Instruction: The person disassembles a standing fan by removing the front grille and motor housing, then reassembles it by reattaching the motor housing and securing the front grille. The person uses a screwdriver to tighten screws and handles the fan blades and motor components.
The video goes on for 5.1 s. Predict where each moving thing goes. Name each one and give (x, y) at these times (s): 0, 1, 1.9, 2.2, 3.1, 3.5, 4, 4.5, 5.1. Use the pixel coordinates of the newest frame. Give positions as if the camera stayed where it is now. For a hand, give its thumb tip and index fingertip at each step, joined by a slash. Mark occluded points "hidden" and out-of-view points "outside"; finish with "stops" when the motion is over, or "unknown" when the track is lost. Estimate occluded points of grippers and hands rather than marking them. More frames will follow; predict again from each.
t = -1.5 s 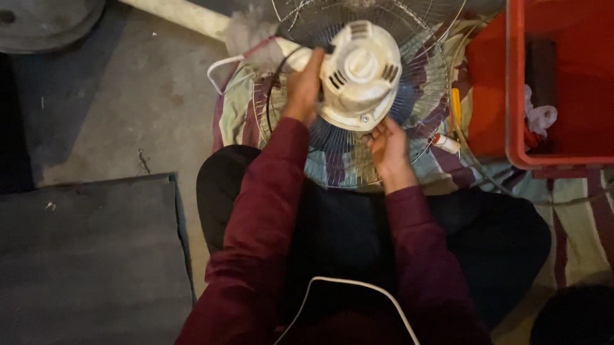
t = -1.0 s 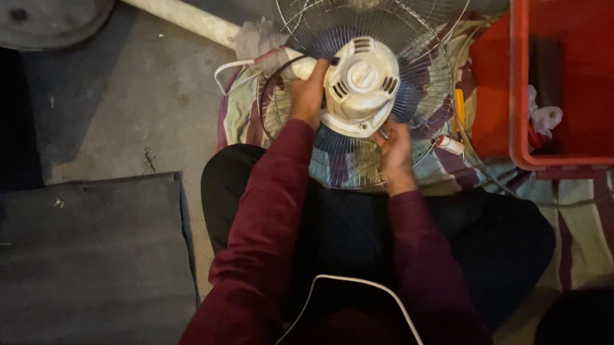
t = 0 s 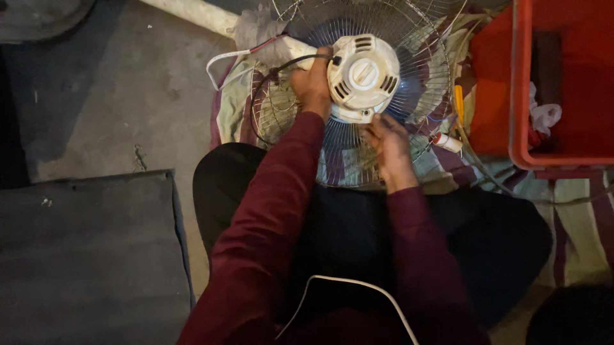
left hand: (326, 51)/(325, 58) (326, 51)/(323, 67) (351, 118)/(339, 113) (350, 113)/(332, 110) (350, 110)/(332, 107) (348, 113)/(331, 106) (347, 114)/(335, 102) (346, 111)/(334, 98) (350, 104)/(338, 95)
right hand: (377, 115)/(370, 113) (370, 119)/(372, 115) (371, 116)/(373, 112) (369, 117)/(370, 113) (425, 136)/(417, 134) (435, 132)/(419, 127) (430, 135)/(421, 131) (438, 136)/(420, 130) (437, 143)/(414, 137)

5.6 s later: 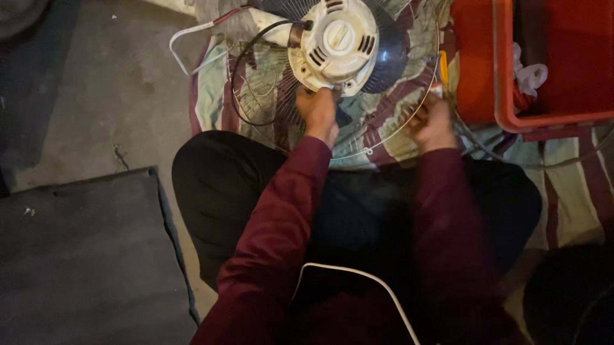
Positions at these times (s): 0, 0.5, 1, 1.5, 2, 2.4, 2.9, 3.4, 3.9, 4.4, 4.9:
small white cylindrical capacitor: (436, 92) (441, 68) (435, 72) stops
left hand: (330, 86)/(317, 74) (333, 87)/(320, 71) (330, 88)/(320, 74) (333, 87)/(320, 71) (330, 86)/(319, 71) (334, 86)/(321, 70) (335, 88)/(320, 71) (337, 87)/(322, 71) stops
right hand: (432, 97)/(420, 95) (432, 82)/(429, 82) (403, 126)/(403, 123) (403, 103)/(410, 86) (420, 125)/(435, 115) (413, 109)/(414, 100) (427, 102)/(437, 103) (414, 103)/(415, 93) (366, 90)/(373, 84) (364, 88)/(368, 80) (362, 88)/(366, 79)

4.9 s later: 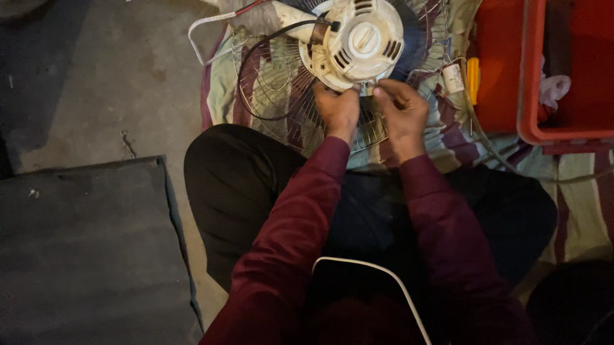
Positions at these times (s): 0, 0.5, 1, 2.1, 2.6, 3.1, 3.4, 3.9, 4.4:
small metal screw: (374, 86) (363, 87) (362, 89) hidden hidden hidden hidden hidden hidden
right hand: (377, 92)/(382, 83) (363, 88)/(374, 86) (369, 88)/(384, 87) (378, 94)/(383, 86) (387, 159)/(389, 149) (372, 154)/(390, 149) (367, 162)/(387, 161) (388, 134)/(393, 130) (384, 103)/(382, 91)

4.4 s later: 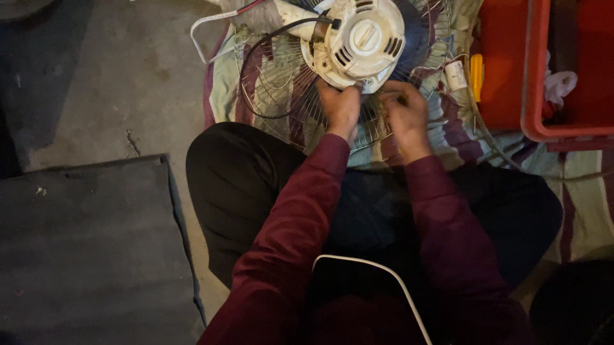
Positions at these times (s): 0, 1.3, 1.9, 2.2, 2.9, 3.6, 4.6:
small metal nut: (381, 93) (368, 87) (366, 87) (367, 87) hidden hidden hidden
right hand: (388, 99)/(385, 87) (372, 90)/(379, 85) (370, 91)/(375, 82) (371, 92)/(377, 84) (377, 163)/(387, 154) (385, 144)/(395, 143) (376, 104)/(374, 103)

